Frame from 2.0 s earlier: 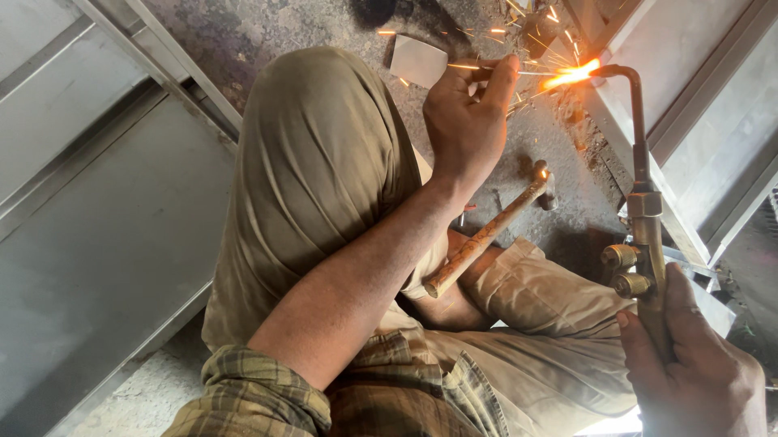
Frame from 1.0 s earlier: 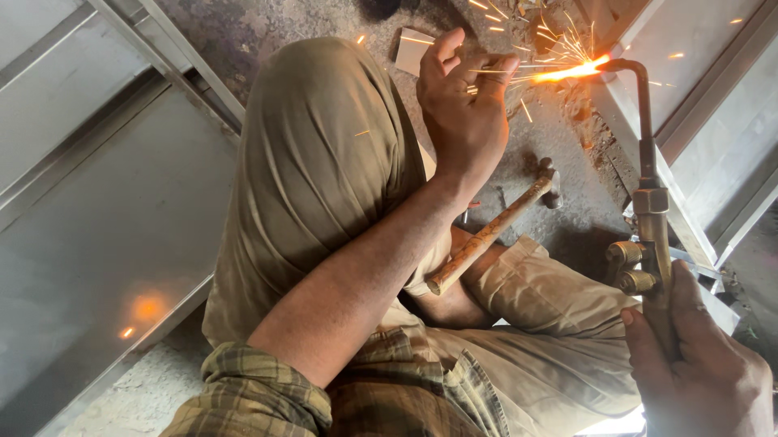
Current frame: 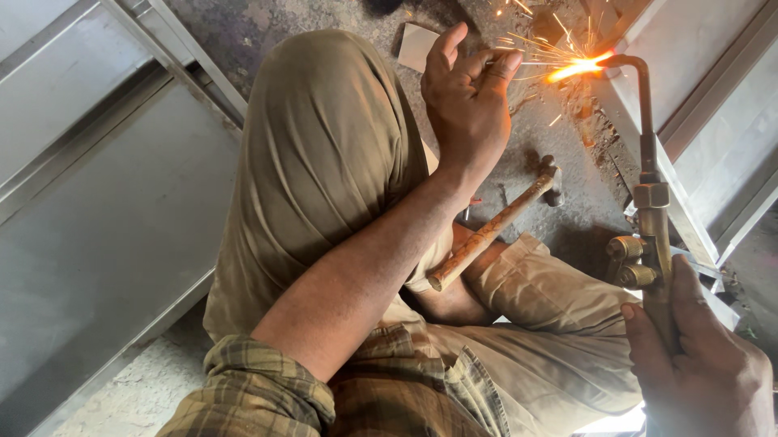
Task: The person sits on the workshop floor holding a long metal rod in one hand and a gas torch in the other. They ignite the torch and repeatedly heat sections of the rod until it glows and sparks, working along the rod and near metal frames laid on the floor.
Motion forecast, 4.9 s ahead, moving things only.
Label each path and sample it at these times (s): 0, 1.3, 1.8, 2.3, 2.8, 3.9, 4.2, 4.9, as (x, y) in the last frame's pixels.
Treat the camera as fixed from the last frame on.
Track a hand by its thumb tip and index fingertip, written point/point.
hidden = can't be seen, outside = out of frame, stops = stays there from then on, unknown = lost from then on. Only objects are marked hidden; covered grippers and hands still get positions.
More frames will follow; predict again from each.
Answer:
left hand: (515, 59)/(513, 61) (513, 60)/(510, 63) (513, 58)/(511, 60) (513, 57)/(512, 60) (511, 58)/(506, 62) (515, 57)/(512, 66) (516, 56)/(514, 60) (518, 45)/(504, 34)

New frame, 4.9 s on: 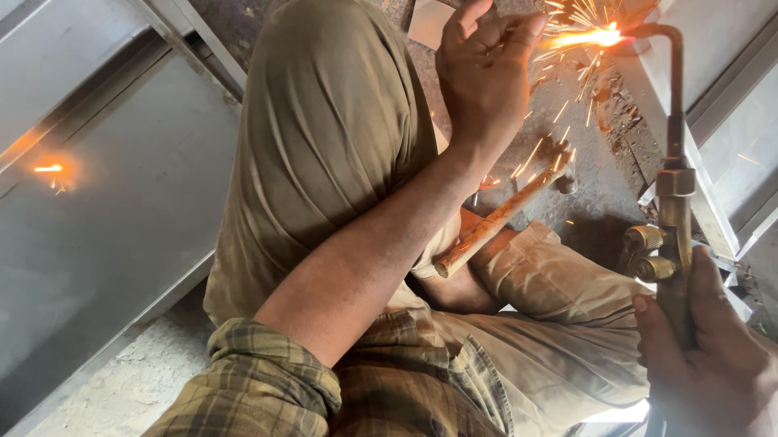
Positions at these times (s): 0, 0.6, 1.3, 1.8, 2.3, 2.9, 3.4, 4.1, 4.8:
brass gas welding torch: (676, 194) (670, 198) (664, 193) (764, 207) (754, 291) (745, 360) (580, 274) (563, 255) (558, 252)
short thin filler rod: (553, 34) hidden hidden hidden hidden hidden (621, 126) (700, 96) (683, 102)
steel tray frame with center rib: (722, 90) (722, 90) (722, 90) (722, 90) (722, 90) (725, 51) outside stops
left hand: (536, 18)/(521, 5) outside/(507, 35) outside/(493, 36) (542, 46)/(549, 20) (613, 187)/(596, 178) (620, 114)/(603, 118) (605, 126)/(616, 112) (696, 98)/(691, 89) (676, 95)/(671, 100)
right hand: (644, 303)/(704, 249) (642, 298)/(698, 248) (635, 296)/(689, 248) (673, 311)/(713, 278) (704, 392)/(715, 375) (673, 398)/(677, 374) (548, 344)/(560, 309) (535, 327)/(544, 292) (532, 323)/(543, 286)

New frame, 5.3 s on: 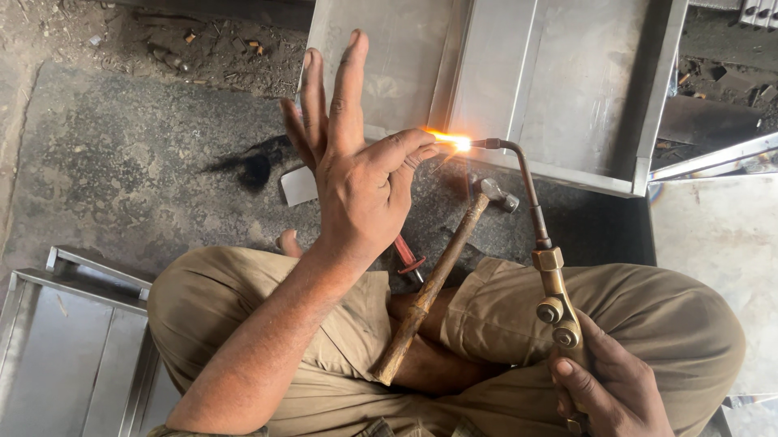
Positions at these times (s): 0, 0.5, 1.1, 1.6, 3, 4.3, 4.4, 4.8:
left hand: (420, 147)/(432, 153) (415, 139)/(432, 152) (425, 140)/(441, 153) (409, 130)/(430, 143) (409, 138)/(424, 158) (389, 142)/(416, 168) (392, 143)/(415, 170) (398, 140)/(414, 173)

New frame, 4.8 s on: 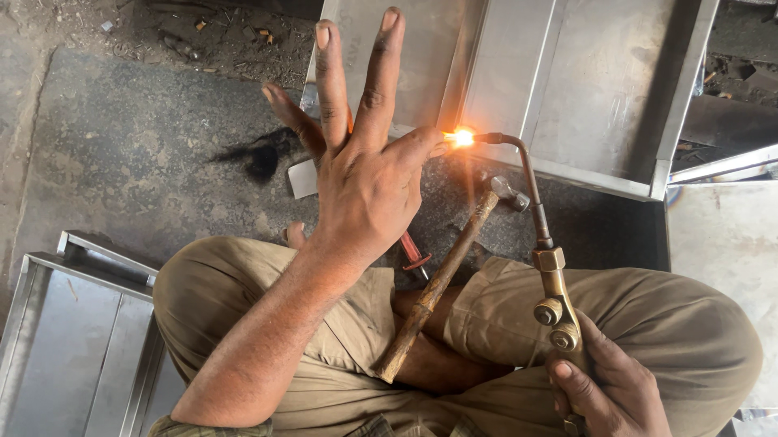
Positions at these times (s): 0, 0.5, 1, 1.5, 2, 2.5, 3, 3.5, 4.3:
brass gas welding torch: (551, 268) (550, 268) (549, 268) (550, 267) (549, 268) (551, 267) (678, 295) (659, 372) (593, 342)
left hand: (405, 135)/(420, 169) (402, 131)/(422, 166) (398, 132)/(418, 167) (399, 131)/(417, 167) (404, 133)/(422, 166) (405, 134)/(421, 166) (443, 182)/(435, 140) outside outside
right hand: (560, 368)/(567, 313) (559, 367)/(565, 312) (557, 367)/(566, 313) (558, 365)/(566, 312) (559, 365)/(569, 313) (561, 364)/(570, 313) (633, 398)/(653, 347) outside outside

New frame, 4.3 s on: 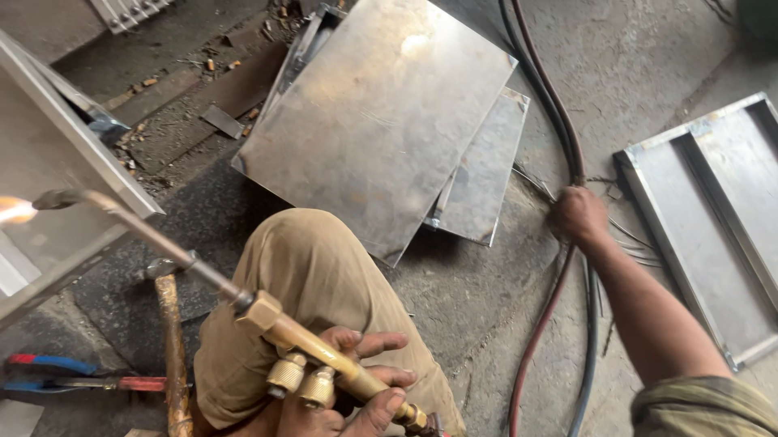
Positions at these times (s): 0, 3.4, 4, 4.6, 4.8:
brass gas welding torch: (270, 320) hidden (295, 255) (271, 277) (264, 282)

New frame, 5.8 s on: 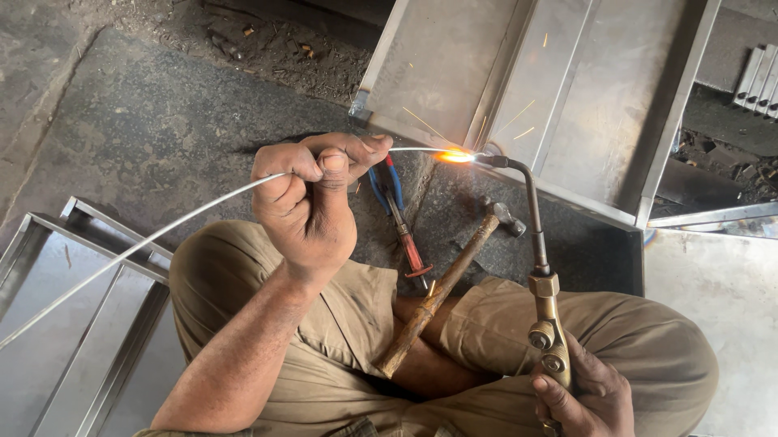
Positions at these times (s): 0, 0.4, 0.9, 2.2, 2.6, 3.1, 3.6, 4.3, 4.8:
brass gas welding torch: (545, 295) (545, 295) (547, 292) (544, 276) stops
long curved metal filler rod: (233, 192) (233, 192) (235, 190) (237, 144) (238, 141) (237, 135) (238, 130) stops
left hand: (337, 159)/(316, 164) (337, 158)/(317, 164) (335, 157)/(315, 163) (314, 129)/(296, 134) (311, 126)/(293, 135) (302, 120)/(285, 126) stops
right hand: (538, 380)/(549, 330) (538, 379)/(549, 330) (538, 376)/(550, 329) (535, 361)/(550, 315) stops

